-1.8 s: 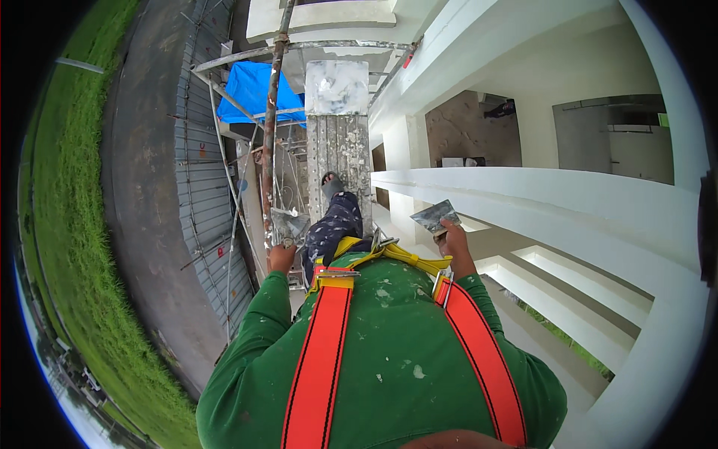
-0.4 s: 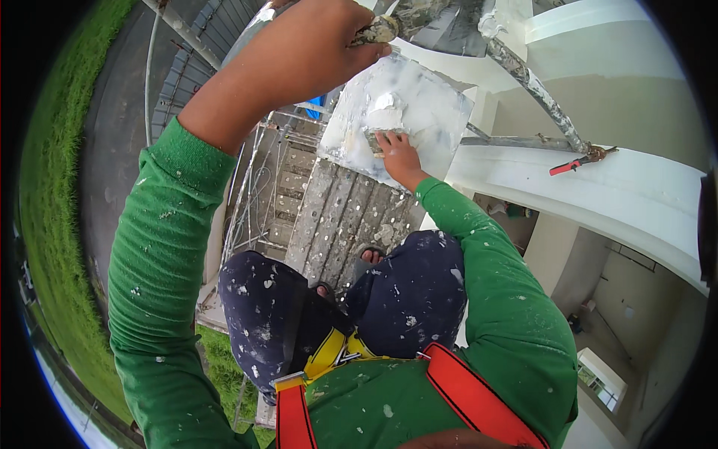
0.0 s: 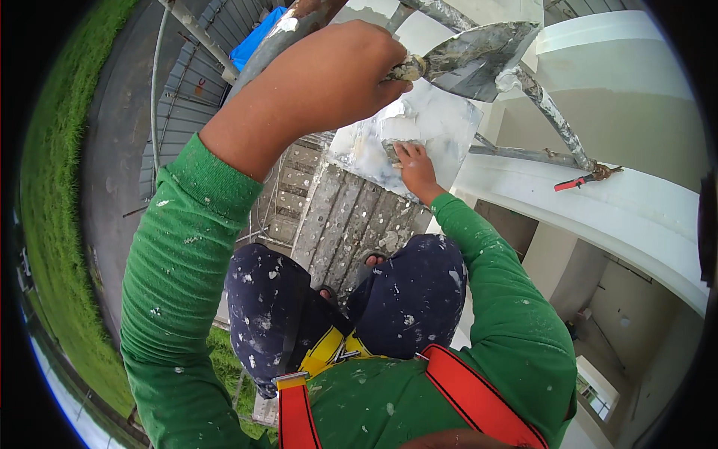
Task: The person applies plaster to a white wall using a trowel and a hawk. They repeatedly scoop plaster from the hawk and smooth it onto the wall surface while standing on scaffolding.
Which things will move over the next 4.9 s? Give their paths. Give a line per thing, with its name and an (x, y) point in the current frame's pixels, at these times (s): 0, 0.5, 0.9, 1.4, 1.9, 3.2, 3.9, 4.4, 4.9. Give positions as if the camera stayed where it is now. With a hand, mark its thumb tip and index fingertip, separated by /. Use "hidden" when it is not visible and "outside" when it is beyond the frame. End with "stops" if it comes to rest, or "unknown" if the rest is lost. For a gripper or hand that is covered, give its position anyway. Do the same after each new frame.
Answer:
wide triangular putty knife with handle: (466, 63) (465, 71) (466, 75) (462, 76) (453, 81) (525, 76) (538, 53) (477, 58) (486, 61)
rectangular steel scraper with wooden grip: (401, 148) (406, 167) (396, 129) (407, 162) (416, 145) (634, 180) (507, 125) (386, 134) (440, 138)
left hand: (398, 85)/(375, 70) (400, 87)/(384, 75) (395, 85)/(376, 81) (386, 87)/(369, 87) (383, 90)/(369, 88) (483, 112)/(414, 145) (464, 56)/(372, 119) (429, 84)/(390, 92) (448, 77)/(389, 102)
right hand: (405, 163)/(395, 147) (418, 169)/(407, 162) (406, 143)/(396, 135) (415, 176)/(406, 159) (427, 162)/(420, 147) (613, 217)/(635, 195) (516, 146)/(507, 121) (387, 152)/(387, 138) (439, 149)/(441, 138)

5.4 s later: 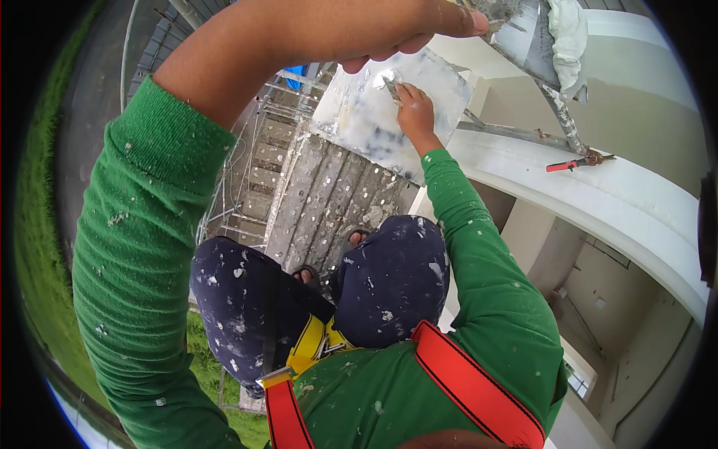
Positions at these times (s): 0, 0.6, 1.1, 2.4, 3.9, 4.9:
wide triangular putty knife with handle: (527, 28) (457, 79) (438, 81) (640, 369) hidden outside
rectangular steel scraper with wooden grip: (392, 89) (364, 129) (362, 150) hidden hidden hidden
left hand: (464, 26)/(405, 55) (419, 80)/(353, 71) (401, 82)/(337, 66) unknown
right hand: (402, 107)/(397, 89) (370, 138)/(364, 123) (371, 152)/(366, 144) unknown

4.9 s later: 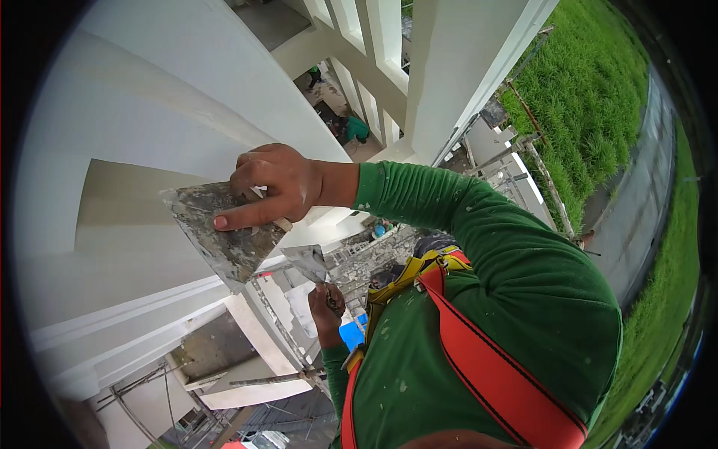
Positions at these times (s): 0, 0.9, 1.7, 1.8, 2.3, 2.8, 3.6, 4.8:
wide triangular putty knife with handle: (309, 264) (404, 150) (465, 121) (474, 122) (508, 108) (471, 105) (461, 119) (457, 153)
rectangular steel scraper with wooden grip: (224, 228) (511, 152) (535, 139) (539, 135) (566, 106) (572, 46) (554, 23) (535, 16)
left hand: (316, 284)/(334, 298) (409, 174)/(411, 189) (460, 128)/(448, 127) (461, 125)/(451, 121) (478, 105)/(482, 96) (491, 122)/(493, 138) (485, 133)/(493, 146) (481, 160)/(495, 174)
right hand: (249, 212)/(224, 225) (520, 153)/(513, 164) (554, 138)/(545, 138) (556, 132)/(547, 131) (573, 94)/(566, 93) (576, 59)/(573, 64) (563, 32)/(568, 24) (530, 19)/(542, 11)

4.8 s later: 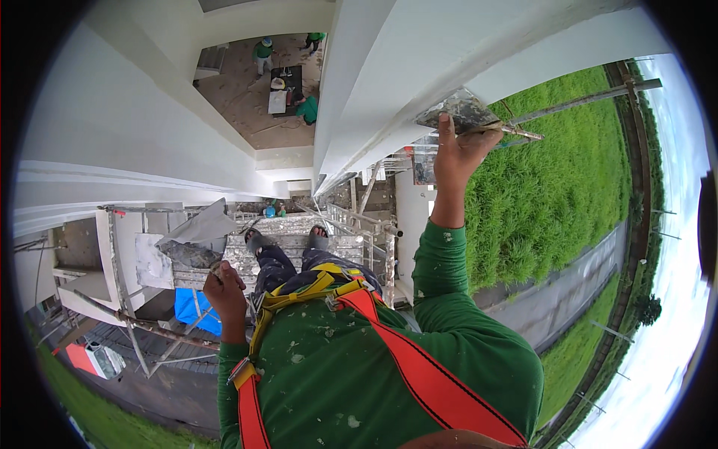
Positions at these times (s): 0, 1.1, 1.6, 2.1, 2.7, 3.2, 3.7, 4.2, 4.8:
wide triangular putty knife with handle: (199, 241) (204, 239) (202, 237) (229, 223) (310, 232) (315, 215) (283, 211) (217, 206) (210, 210)
rectangular steel scraper with wooden grip: (458, 113) (456, 111) (468, 111) (445, 162) (349, 179) (395, 242) (465, 167) (436, 126) (432, 129)
left hand: (222, 261)/(233, 282) (227, 258)/(237, 280) (226, 256)/(231, 277) (237, 255)/(242, 275) (304, 275)/(287, 275) (281, 234)/(266, 236) (274, 246)/(269, 251) (213, 236)/(234, 262) (209, 240)/(228, 264)
right hand: (441, 113)/(480, 112) (441, 113)/(473, 120) (451, 114)/(480, 118) (452, 157)/(449, 148) (361, 189)/(368, 166) (375, 248)/(439, 230) (444, 160)/(493, 175) (419, 127)/(454, 129) (419, 125)/(454, 128)

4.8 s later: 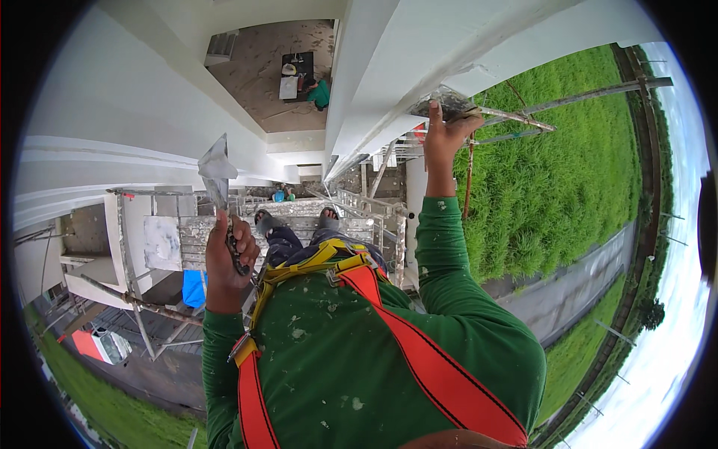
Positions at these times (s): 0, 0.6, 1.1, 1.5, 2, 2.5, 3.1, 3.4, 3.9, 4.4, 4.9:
wide triangular putty knife with handle: (218, 180) (223, 172) (314, 186) (302, 152) (302, 200) (319, 243) (192, 182) (195, 187) stops
rectangular steel scraper with wooden grip: (443, 106) (457, 111) (433, 154) (387, 183) (395, 220) (481, 204) (427, 120) stops
left hand: (216, 210)/(234, 234) (218, 205)/(236, 231) (293, 225)/(284, 247) (300, 218)/(277, 236) (284, 207)/(266, 201) (258, 223)/(256, 219) (211, 216)/(227, 236) stops
right hand: (430, 101)/(464, 106) (446, 107)/(476, 113) (441, 146)/(417, 139) (382, 156)/(376, 147) (414, 223)/(436, 225) (469, 188)/(503, 212) (409, 120)/(444, 123) (407, 116)/(445, 118) (409, 113)/(448, 116) (408, 111)/(439, 117) (411, 113)/(446, 118)

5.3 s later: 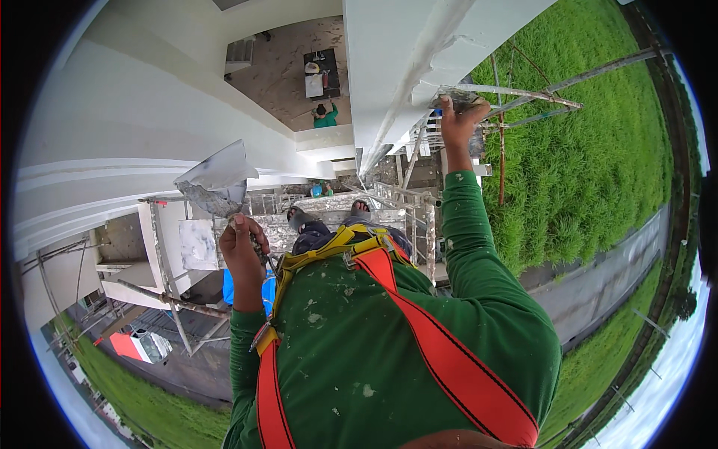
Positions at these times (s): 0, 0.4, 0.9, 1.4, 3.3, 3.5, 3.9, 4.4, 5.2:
wide triangular putty knife with handle: (218, 186) (255, 175) (298, 134) (267, 149) (258, 198) (259, 195) (260, 192) (263, 193) (301, 110)
rectangular steel scraper with wooden grip: (458, 100) (460, 127) (375, 180) (381, 212) (427, 113) (427, 113) (430, 114) (456, 113) (420, 168)
left hand: (237, 214)/(252, 232) (263, 210)/(272, 231) (295, 191)/(296, 214) (267, 220)/(265, 230) (268, 223)/(261, 234) (269, 220)/(259, 234) (270, 217)/(258, 235) (271, 221)/(263, 230) (303, 167)/(295, 184)
right hand: (440, 97)/(480, 97) (477, 124)/(465, 115) (373, 141)/(373, 130) (402, 193)/(431, 192) (409, 115)/(442, 108) (409, 113)/(445, 110) (413, 115)/(444, 111) (442, 115)/(470, 118) (412, 171)/(436, 154)

